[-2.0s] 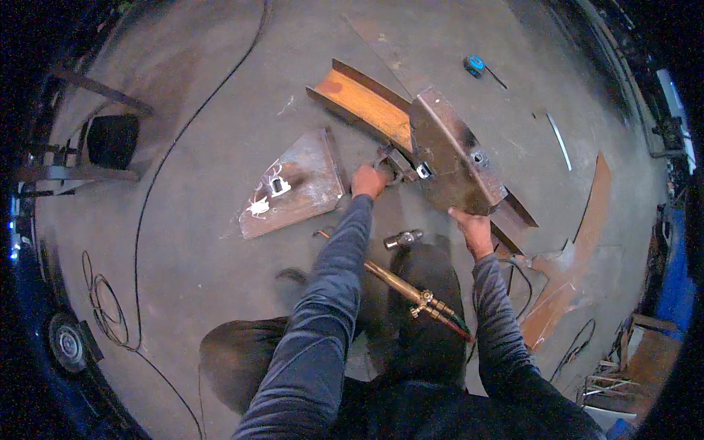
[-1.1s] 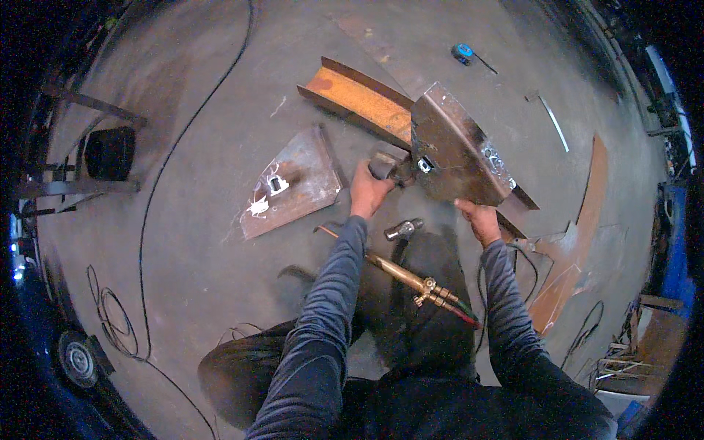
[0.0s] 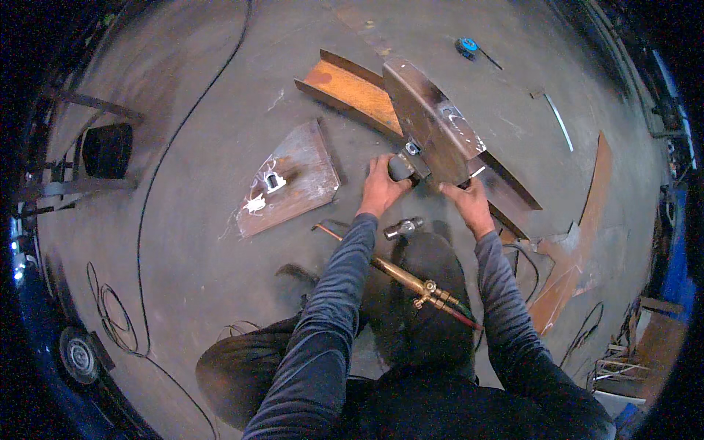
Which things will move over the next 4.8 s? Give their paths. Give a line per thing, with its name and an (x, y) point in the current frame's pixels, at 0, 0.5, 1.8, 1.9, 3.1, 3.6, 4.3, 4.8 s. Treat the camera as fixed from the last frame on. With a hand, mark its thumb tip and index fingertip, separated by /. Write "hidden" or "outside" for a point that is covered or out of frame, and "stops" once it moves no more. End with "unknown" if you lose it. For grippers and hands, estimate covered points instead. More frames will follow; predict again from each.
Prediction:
large dark folded steel bracket: (431, 123) (445, 132) (436, 124) (437, 124) (440, 131) stops
small white chalk piece: hidden hidden hidden hidden (503, 249) (512, 228) (487, 147) (461, 93)
left hand: (408, 182)/(391, 156) (406, 178)/(389, 152) (418, 173)/(395, 156) (419, 174)/(395, 156) (382, 160)/(363, 147) (483, 209)/(477, 180) (425, 241)/(422, 190) (339, 231)/(332, 180)
right hand: (442, 189)/(451, 172) (450, 192)/(458, 177) (456, 178)/(464, 158) (456, 179)/(465, 159) (507, 244)/(506, 227) (528, 226)/(523, 213) (547, 161)/(534, 140) (468, 87)/(467, 76)

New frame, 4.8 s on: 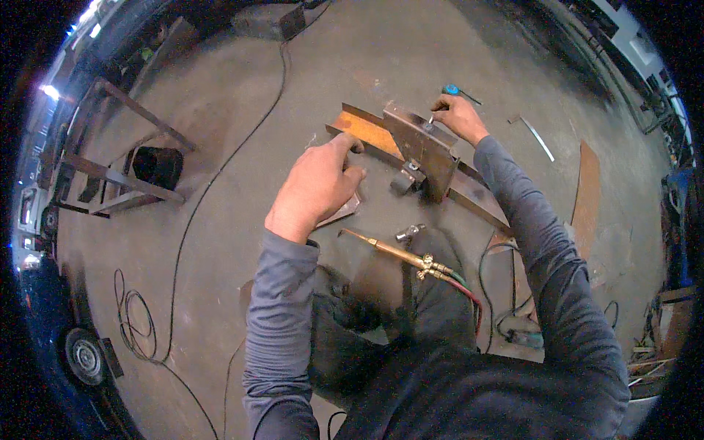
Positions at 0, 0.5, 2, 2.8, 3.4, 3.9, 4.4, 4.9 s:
brass cutting torch: (396, 252) (396, 252) (396, 252) (396, 252) (396, 252) (387, 252) (392, 237) (513, 220)
green lighter: hidden hidden hidden hidden (317, 134) (240, 156) (201, 257) hidden
small white chalk piece: (431, 120) (426, 126) (427, 125) (390, 166) (340, 125) (229, 96) (186, 224) hidden
left hand: (355, 170)/(352, 151) (360, 168)/(355, 150) (368, 170)/(365, 148) (380, 173)/(371, 152) (333, 135)/(335, 112) (237, 112)/(238, 90) (176, 223)/(176, 210) (281, 234)/(281, 230)
right hand: (434, 115)/(434, 109) (430, 120)/(428, 115) (430, 122)/(426, 116) (397, 162)/(395, 154) (420, 255)/(424, 234) (415, 280)/(416, 260) (427, 287)/(420, 274) (511, 309)/(507, 284)

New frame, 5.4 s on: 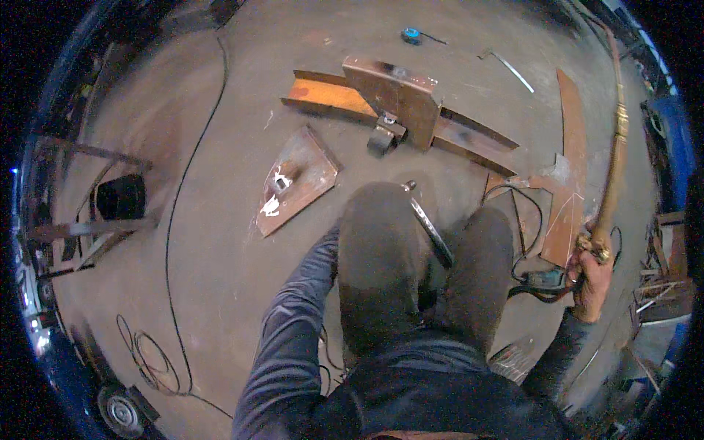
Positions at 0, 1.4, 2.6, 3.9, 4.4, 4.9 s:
brass cutting torch: (616, 165) (586, 59) outside (426, 11) (420, 3) (418, 3)
green lighter: hidden hidden hidden (303, 44) (300, 12) (302, 22)
left hand: (375, 206)/(374, 203) (320, 176)/(311, 171) (529, 186)/(539, 161) (306, 47)/(298, 39) (308, 11)/(301, 2) (306, 16)/(299, 12)
right hand: (584, 252)/(589, 228) (578, 161)/(582, 138) (545, 168)/(552, 148) (486, 192)/(495, 161) (493, 192)/(494, 161) (499, 188)/(499, 160)

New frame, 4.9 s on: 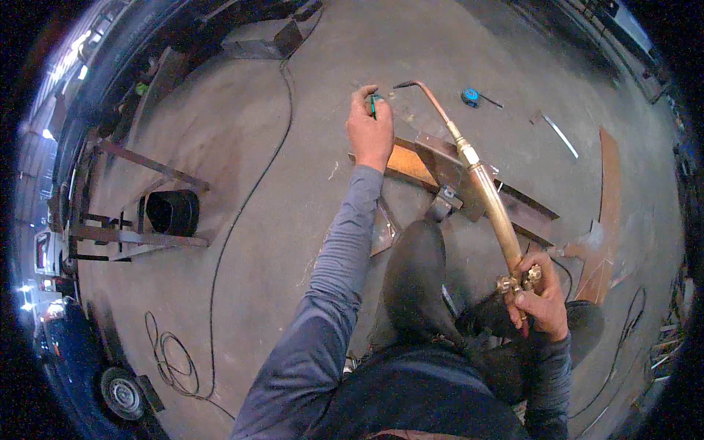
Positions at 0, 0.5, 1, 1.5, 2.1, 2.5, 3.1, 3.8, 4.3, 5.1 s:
brass cutting torch: (484, 189) (502, 182) (530, 177) (529, 169) (537, 178) (541, 180) (550, 184) (564, 209) (537, 228) (528, 223)
green lighter: (373, 107) (457, 255) hidden hidden hidden hidden hidden hidden hidden hidden
left hand: (377, 102)/(370, 94) (468, 261)/(471, 240) (527, 289)/(531, 267) (537, 286)/(539, 261) (548, 289)/(550, 262) (554, 289)/(554, 264) (565, 281)/(561, 253) (561, 216)/(564, 214) (544, 230)/(542, 236) (535, 223)/(534, 232)
right hand: (515, 295)/(522, 267) (533, 281)/(534, 255) (555, 278)/(557, 262) (566, 278)/(567, 262) (572, 276)/(572, 261) (571, 284)/(577, 259) (582, 287)/(591, 264) (613, 321)/(619, 296) (575, 318)/(596, 296) (574, 303)/(591, 288)

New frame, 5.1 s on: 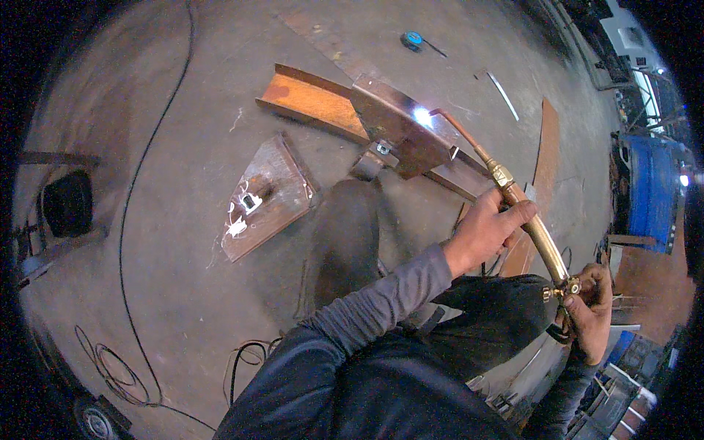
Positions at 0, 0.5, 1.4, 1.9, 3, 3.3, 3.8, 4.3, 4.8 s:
left hand: (532, 205)/(521, 211) (530, 203)/(519, 208) (530, 202)/(519, 209) (533, 208)/(522, 212) (541, 210)/(533, 220) (533, 202)/(523, 213) stops

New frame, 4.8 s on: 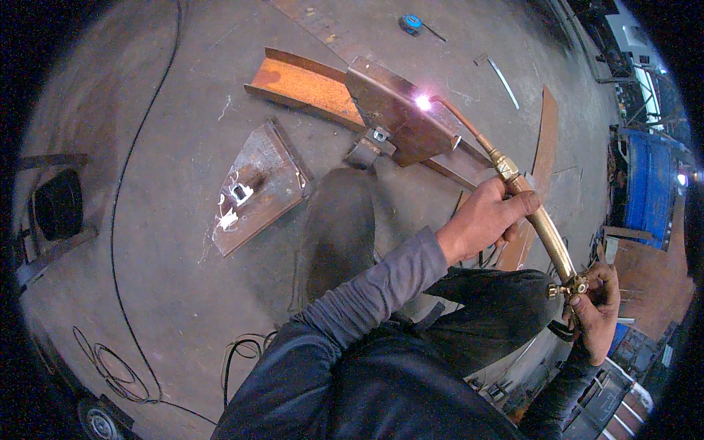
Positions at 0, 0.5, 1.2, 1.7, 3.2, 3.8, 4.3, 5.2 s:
brass cutting torch: (521, 194) (522, 193) (522, 193) (522, 193) (525, 194) (525, 194) (525, 194) (548, 179)
left hand: (536, 196)/(526, 207) (538, 196)/(527, 207) (536, 196)/(526, 206) (538, 196)/(528, 210) (539, 195)/(529, 213) (538, 197)/(527, 210) (539, 197)/(528, 210) (565, 192)/(550, 189)
right hand: (574, 297)/(586, 280) (574, 301)/(586, 281) (574, 297)/(585, 279) (572, 294)/(585, 277) (574, 297)/(587, 275) (575, 292)/(590, 276) (576, 298)/(586, 276) (576, 293)/(592, 250)

